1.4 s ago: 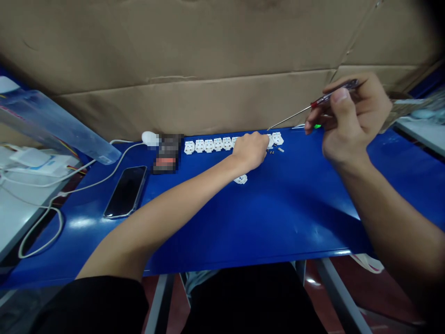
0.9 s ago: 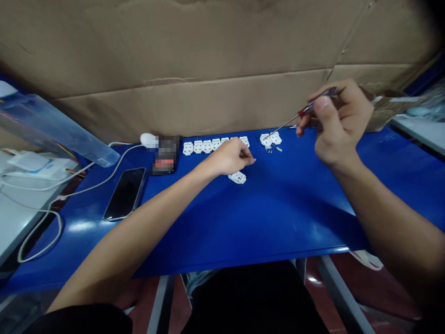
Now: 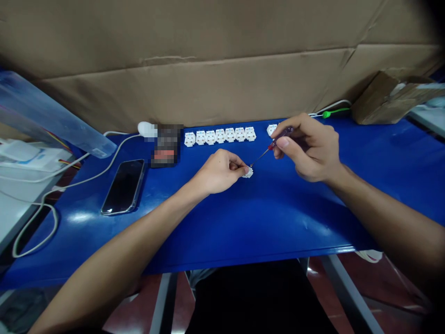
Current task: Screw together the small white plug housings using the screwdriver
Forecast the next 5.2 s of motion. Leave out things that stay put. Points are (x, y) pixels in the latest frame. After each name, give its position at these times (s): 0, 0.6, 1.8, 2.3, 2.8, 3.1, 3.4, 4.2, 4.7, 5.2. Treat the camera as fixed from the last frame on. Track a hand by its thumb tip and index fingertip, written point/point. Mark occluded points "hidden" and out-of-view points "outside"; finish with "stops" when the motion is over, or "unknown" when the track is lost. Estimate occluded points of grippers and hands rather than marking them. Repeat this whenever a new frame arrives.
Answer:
red-handled screwdriver: (271, 147) (266, 156) (260, 152) (257, 153) (256, 153) (255, 154) (259, 154) (262, 156) (258, 155) (257, 155)
right hand: (276, 140)/(272, 140) (268, 155)/(262, 153) (261, 152)/(255, 143) (259, 149)/(247, 129) (252, 150)/(247, 132) (256, 150)/(244, 131) (253, 152)/(250, 135) (259, 156)/(245, 140) (256, 156)/(246, 134) (249, 156)/(248, 136)

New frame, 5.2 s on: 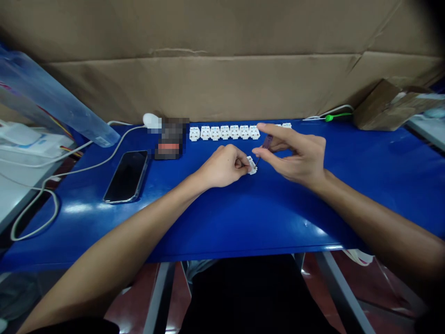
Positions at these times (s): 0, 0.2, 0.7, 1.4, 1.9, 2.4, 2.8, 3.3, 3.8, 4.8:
left hand: (248, 169)/(252, 173) (247, 169)/(252, 173) (248, 168)/(252, 171) (246, 166)/(253, 154) (253, 171)/(254, 163) stops
right hand: (254, 152)/(255, 132) (261, 151)/(250, 132) (260, 151)/(258, 137) (270, 146)/(260, 130) (269, 149)/(257, 134) (268, 150)/(257, 133) (268, 148)/(256, 132) (269, 149)/(256, 133) (268, 149)/(258, 133) (265, 153)/(249, 138)

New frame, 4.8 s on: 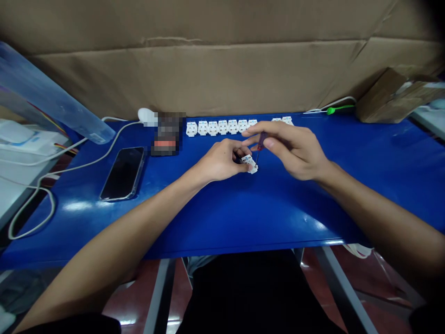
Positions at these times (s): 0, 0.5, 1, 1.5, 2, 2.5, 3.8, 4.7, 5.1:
red-handled screwdriver: (259, 148) (263, 148) (265, 146) (268, 143) (265, 143) (268, 143) (268, 145) (277, 136) (295, 121)
left hand: (252, 168)/(251, 162) (251, 168)/(252, 161) (251, 167)/(256, 162) (252, 165)/(256, 167) (252, 165)/(256, 167) (252, 166)/(255, 167) (253, 167)/(256, 170) (251, 163)/(253, 163) (249, 163)/(251, 165)
right hand: (263, 147)/(247, 132) (257, 146)/(257, 134) (259, 144)/(257, 130) (265, 147)/(259, 126) (264, 146)/(255, 120) (263, 144)/(264, 129) (259, 142)/(262, 133) (275, 126)/(273, 114) (294, 107)/(295, 100)

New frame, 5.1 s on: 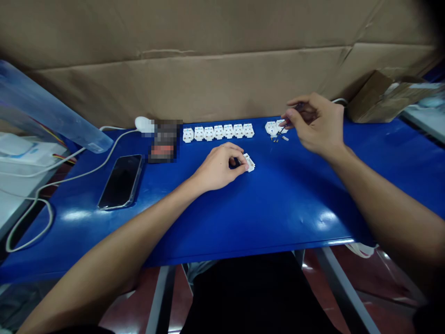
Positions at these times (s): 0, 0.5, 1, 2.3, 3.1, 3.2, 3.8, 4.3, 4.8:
red-handled screwdriver: (288, 124) (285, 121) (275, 132) (278, 128) (280, 124) (279, 127) (269, 139) (259, 147) (257, 149)
small white plug housing: (249, 162) (249, 163) (247, 165) (239, 170) stops
tiny metal screw: hidden (268, 140) (252, 157) (248, 156) (246, 144) (246, 147) (252, 167) hidden hidden
left hand: (246, 166)/(248, 168) (247, 166)/(248, 170) (246, 174)/(254, 162) (251, 161)/(248, 157) (252, 148)/(248, 145) (253, 151)/(247, 148) (247, 179)/(252, 163) (247, 175)/(249, 167) (248, 175)/(251, 171)
right hand: (286, 111)/(287, 104) (286, 109)/(287, 104) (282, 115)/(278, 112) (283, 110)/(285, 112) (284, 118)/(292, 105) (279, 126)/(289, 100) (264, 142)/(276, 106) (255, 152)/(255, 125) (254, 156)/(255, 128)

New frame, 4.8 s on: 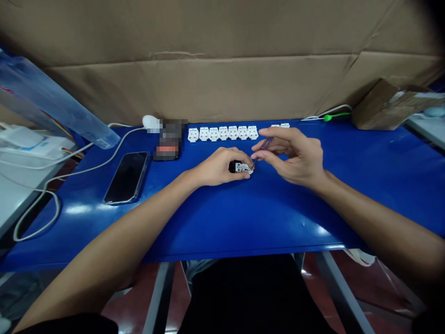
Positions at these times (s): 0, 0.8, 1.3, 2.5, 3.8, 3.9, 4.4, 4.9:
right hand: (258, 157)/(261, 130) (260, 160)/(265, 131) (260, 159)/(263, 131) (254, 158)/(258, 132) (258, 153)/(246, 136) (256, 153)/(243, 138) (263, 151)/(253, 136) (259, 153)/(251, 138)

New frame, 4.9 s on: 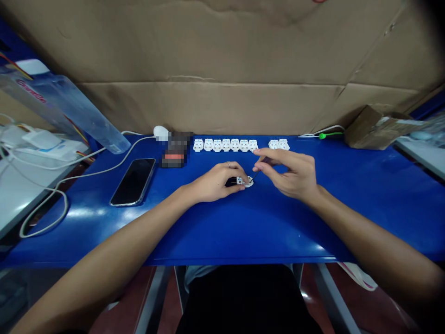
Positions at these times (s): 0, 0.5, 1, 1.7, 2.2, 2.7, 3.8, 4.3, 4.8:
left hand: (247, 188)/(251, 187) (246, 188)/(254, 187) (246, 189)/(252, 188) (245, 188)/(252, 188) (245, 188)/(253, 188) (243, 185)/(249, 189) (246, 186)/(250, 188) (245, 185)/(250, 186) (237, 177)/(239, 170)
right hand: (258, 165)/(251, 152) (258, 166)/(251, 151) (259, 165)/(247, 151) (257, 166)/(250, 150) (261, 163)/(251, 155) (253, 169)/(256, 161) (256, 172)/(251, 165) (252, 169)/(264, 163) (252, 176)/(249, 164)

